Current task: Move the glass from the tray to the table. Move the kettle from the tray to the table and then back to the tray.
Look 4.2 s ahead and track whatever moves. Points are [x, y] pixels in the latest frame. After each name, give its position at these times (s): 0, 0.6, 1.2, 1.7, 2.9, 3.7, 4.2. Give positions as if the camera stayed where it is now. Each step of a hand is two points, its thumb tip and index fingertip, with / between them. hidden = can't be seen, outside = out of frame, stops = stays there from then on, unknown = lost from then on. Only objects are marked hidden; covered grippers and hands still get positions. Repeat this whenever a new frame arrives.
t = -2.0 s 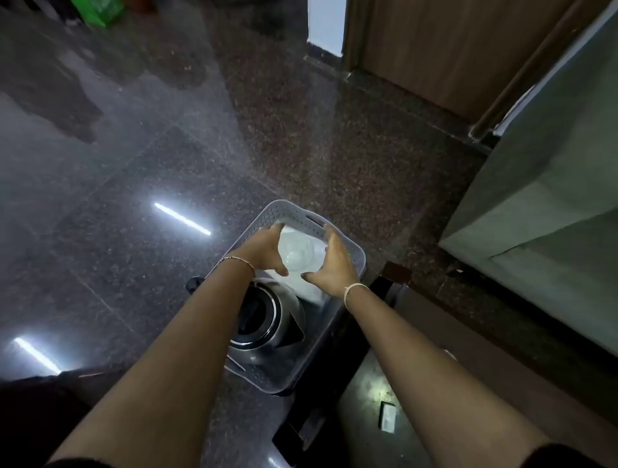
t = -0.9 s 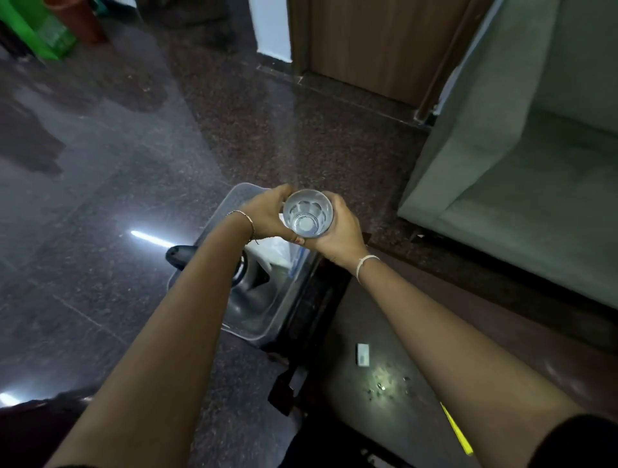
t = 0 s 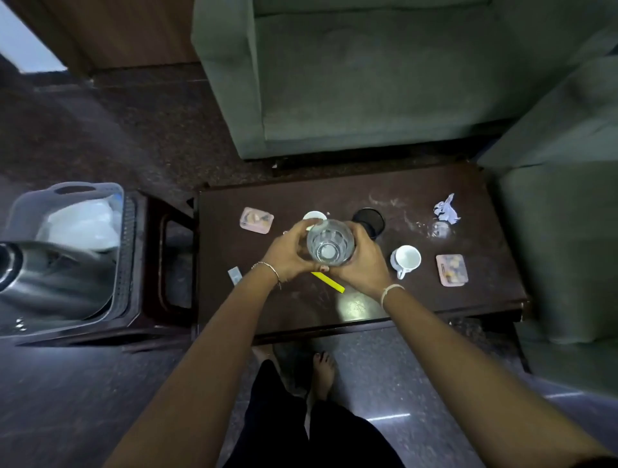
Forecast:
clear drinking glass: [329, 243] [367, 270] stops
steel kettle with black handle: [48, 280] [48, 280] [48, 280] [48, 280] [44, 283] [73, 272] [33, 266]
left hand: [326, 272]/[320, 225] [364, 288]/[365, 252] [363, 280]/[363, 249] [338, 275]/[336, 249] outside outside outside
right hand: [320, 265]/[335, 228] [358, 278]/[375, 260] [358, 281]/[380, 255] [339, 282]/[362, 242] outside outside outside

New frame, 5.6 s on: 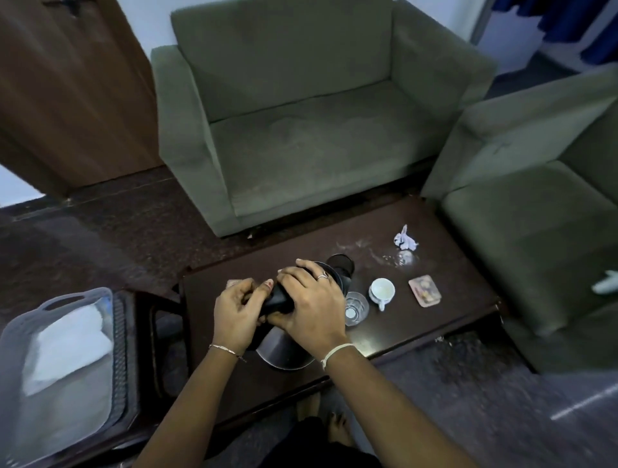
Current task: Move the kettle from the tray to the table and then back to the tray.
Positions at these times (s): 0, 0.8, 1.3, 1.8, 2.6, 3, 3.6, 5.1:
steel kettle with black handle: [293, 323] [304, 306] [306, 306] [307, 306] [304, 307] [303, 306] [303, 307] [225, 351]
left hand: [268, 281]/[263, 301] [305, 279]/[296, 294] [311, 277]/[298, 292] [315, 276]/[298, 290] [311, 276]/[296, 289] [314, 272]/[301, 284] [313, 274]/[296, 287] [165, 312]/[170, 330]
right hand: [265, 312]/[277, 278] [298, 299]/[310, 284] [305, 294]/[316, 280] [307, 294]/[316, 280] [301, 293]/[315, 278] [301, 292]/[315, 276] [302, 294]/[316, 276] [192, 342]/[187, 300]

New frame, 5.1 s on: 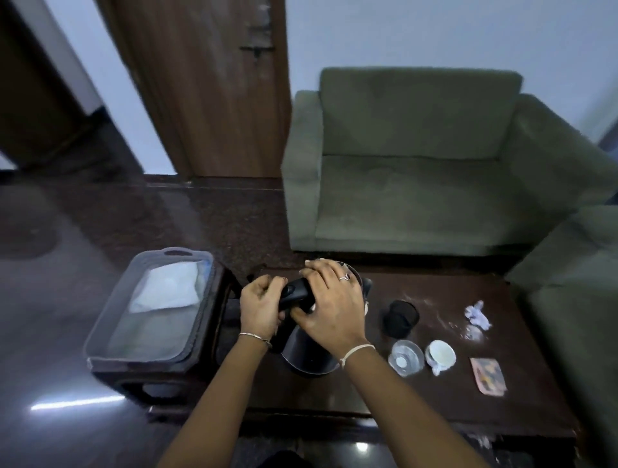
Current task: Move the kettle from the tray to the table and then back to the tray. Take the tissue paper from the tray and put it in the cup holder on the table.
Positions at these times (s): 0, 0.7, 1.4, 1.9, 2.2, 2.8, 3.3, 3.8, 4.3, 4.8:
steel kettle with black handle: [317, 326] [127, 307] [116, 291] [130, 303] [128, 304] [130, 304] [138, 300] stops
stack of white tissues: [168, 287] [168, 287] [168, 287] [168, 287] [168, 287] [168, 287] [168, 287] [168, 287] [167, 276] [156, 274]
clear zip bag with blue seal: [171, 287] [171, 287] [171, 287] [171, 287] [171, 287] [171, 287] [171, 287] [177, 284] [170, 276] [158, 274]
left hand: [282, 279]/[282, 293] [89, 286]/[85, 299] [93, 269]/[89, 280] [105, 289]/[101, 302] [101, 289]/[100, 305] [108, 288]/[106, 293] [183, 257]/[179, 255] [193, 278]/[191, 276] [177, 272]/[179, 272] [172, 260]/[173, 261]
right hand: [295, 308]/[302, 275] [111, 304]/[177, 238] [97, 298]/[160, 266] [99, 317]/[158, 286] [101, 320]/[158, 287] [147, 286]/[173, 280] [204, 274]/[210, 264] [200, 279]/[212, 257] [193, 268]/[203, 252] [175, 263]/[182, 268]

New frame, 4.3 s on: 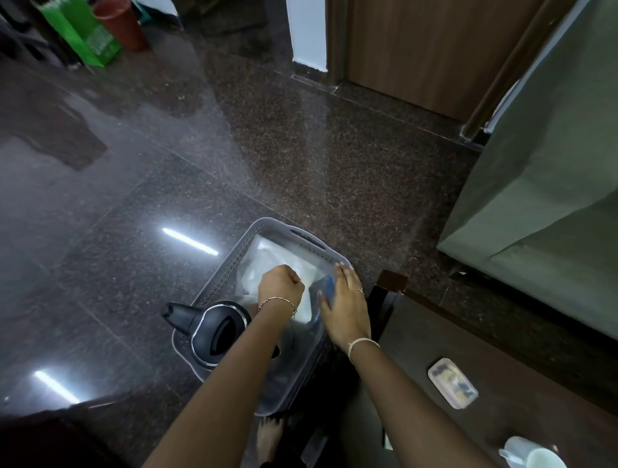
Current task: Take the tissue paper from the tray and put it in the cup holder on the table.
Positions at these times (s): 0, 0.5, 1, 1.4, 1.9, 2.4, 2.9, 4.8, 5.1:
stack of white tissues: [280, 270] [268, 265] [308, 265] [344, 294] [329, 437] outside [374, 433] [374, 257] [340, 258]
clear zip bag with blue seal: [284, 273] [269, 266] [306, 266] [339, 305] hidden hidden hidden [283, 264] [285, 266]
left hand: [296, 283]/[299, 282] [295, 271]/[296, 273] [294, 239]/[294, 239] [327, 257]/[315, 263] [312, 314]/[295, 286] unknown
right hand: [319, 290]/[339, 263] [296, 266]/[303, 272] [326, 250]/[326, 236] [400, 225]/[401, 218] unknown

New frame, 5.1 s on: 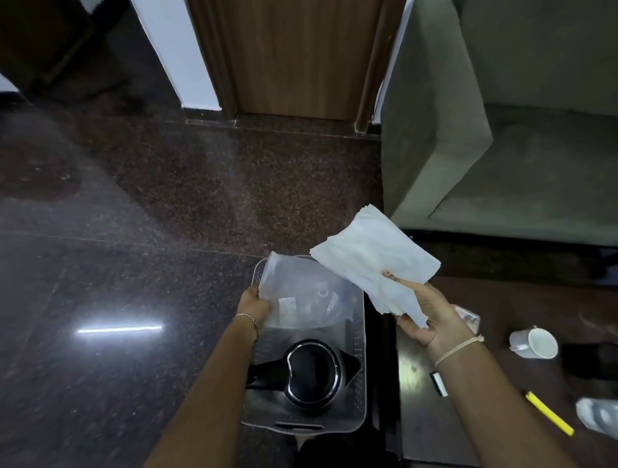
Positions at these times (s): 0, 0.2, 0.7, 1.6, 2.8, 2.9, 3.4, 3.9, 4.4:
stack of white tissues: [375, 261] [363, 271] [360, 278] [430, 292] outside outside outside outside outside
clear zip bag with blue seal: [305, 292] [303, 298] [307, 301] [319, 297] stops
left hand: [265, 310]/[271, 297] [270, 309]/[266, 295] [293, 293]/[307, 293] [410, 259]/[402, 261] outside outside outside outside outside
right hand: [383, 277]/[382, 277] [368, 281]/[367, 278] [364, 289]/[363, 281] [451, 280]/[444, 267] outside outside outside outside outside

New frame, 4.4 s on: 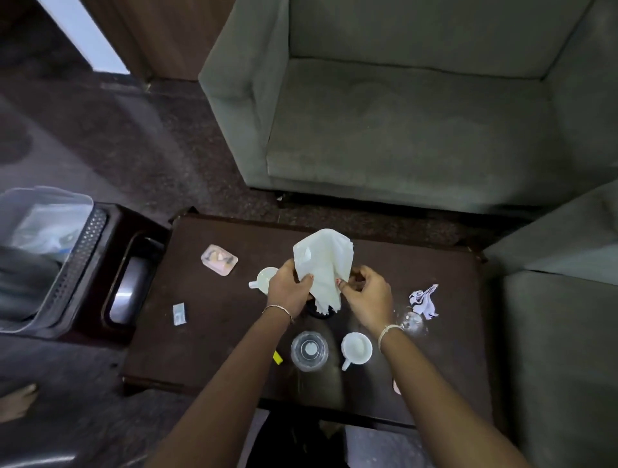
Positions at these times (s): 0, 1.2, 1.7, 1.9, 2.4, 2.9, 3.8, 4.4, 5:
stack of white tissues: [323, 265] [316, 284] [322, 288] [321, 284] [358, 254] [460, 255] [475, 259] stops
black mesh cup holder: [323, 309] [319, 308] [321, 311] [322, 307] [350, 283] [441, 279] [458, 281] [456, 276] [456, 276]
left hand: [309, 275]/[305, 264] [301, 288]/[299, 294] [308, 293]/[307, 295] [310, 288]/[307, 287] [345, 262]/[339, 245] [441, 264]/[439, 255] [465, 274]/[456, 262] [449, 286]/[441, 260] [328, 339]/[322, 315]
right hand: [337, 280]/[344, 278] [334, 296]/[333, 297] [333, 301]/[337, 295] [333, 300]/[334, 295] [366, 278]/[366, 267] [465, 278]/[467, 271] [481, 277]/[483, 272] [478, 291]/[497, 279] [350, 349]/[363, 320]

